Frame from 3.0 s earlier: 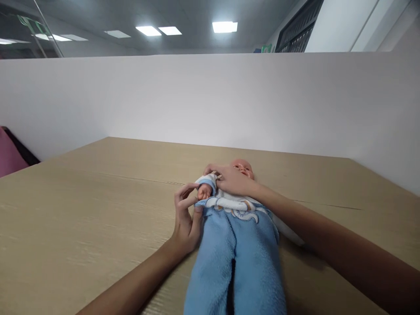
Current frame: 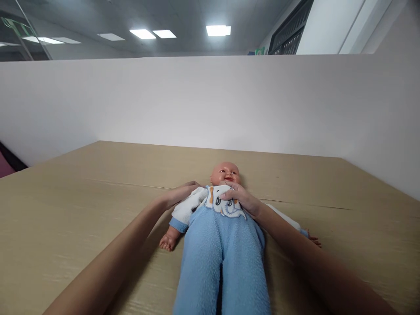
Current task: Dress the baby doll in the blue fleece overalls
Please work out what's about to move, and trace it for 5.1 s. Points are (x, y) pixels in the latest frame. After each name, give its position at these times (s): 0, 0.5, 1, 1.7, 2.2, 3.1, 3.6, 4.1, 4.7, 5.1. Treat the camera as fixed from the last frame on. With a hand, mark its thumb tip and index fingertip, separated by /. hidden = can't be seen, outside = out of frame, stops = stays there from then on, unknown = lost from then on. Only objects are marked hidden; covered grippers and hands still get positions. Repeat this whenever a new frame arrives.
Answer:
left hand: (206, 188)/(205, 192) (207, 192)/(209, 193) (198, 186)/(195, 195) (247, 196)/(248, 191) (257, 207)/(259, 204) (249, 193)/(245, 194) (238, 188)/(238, 185) (237, 191)/(240, 187) (239, 192)/(241, 190) (241, 192)/(238, 189)
right hand: (220, 197)/(225, 194) (227, 195)/(237, 193) (236, 197)/(249, 199) (289, 230)/(291, 218) (258, 199)/(262, 186) (260, 193)/(260, 199) unknown

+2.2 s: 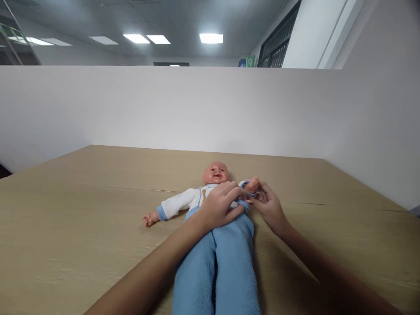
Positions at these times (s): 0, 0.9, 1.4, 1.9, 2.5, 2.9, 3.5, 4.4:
left hand: (243, 205)/(245, 202) (237, 193)/(234, 194) (228, 188)/(228, 186) (227, 191)/(229, 188) (228, 192)/(230, 190) (230, 192)/(228, 190) (194, 209)/(190, 215) (188, 204)/(187, 208)
right hand: (245, 197)/(249, 186) (247, 192)/(248, 198) unknown

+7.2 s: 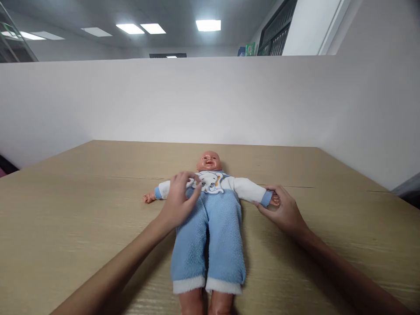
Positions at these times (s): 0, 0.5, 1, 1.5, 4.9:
baby doll in a white top: (209, 173) (209, 173) (209, 173) (199, 168) hidden
blue fleece overalls: (209, 218) (209, 220) (203, 221) (193, 218) hidden
left hand: (200, 186)/(201, 183) (246, 193)/(248, 183) (225, 167)/(224, 161) (191, 154)/(197, 153) unknown
right hand: (258, 203)/(264, 192) (255, 202)/(265, 185) (238, 214)/(232, 199) (215, 191)/(211, 186) (240, 230)/(234, 216)

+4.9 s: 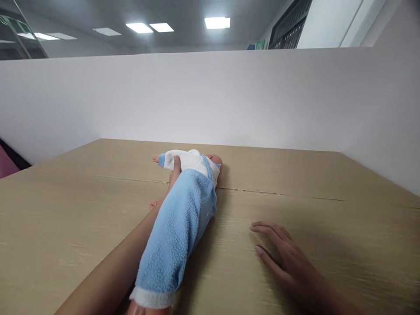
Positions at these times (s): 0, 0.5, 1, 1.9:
right hand: (260, 249)/(252, 232) (258, 247)/(248, 232) (257, 247)/(246, 226) (287, 202)/(265, 200)

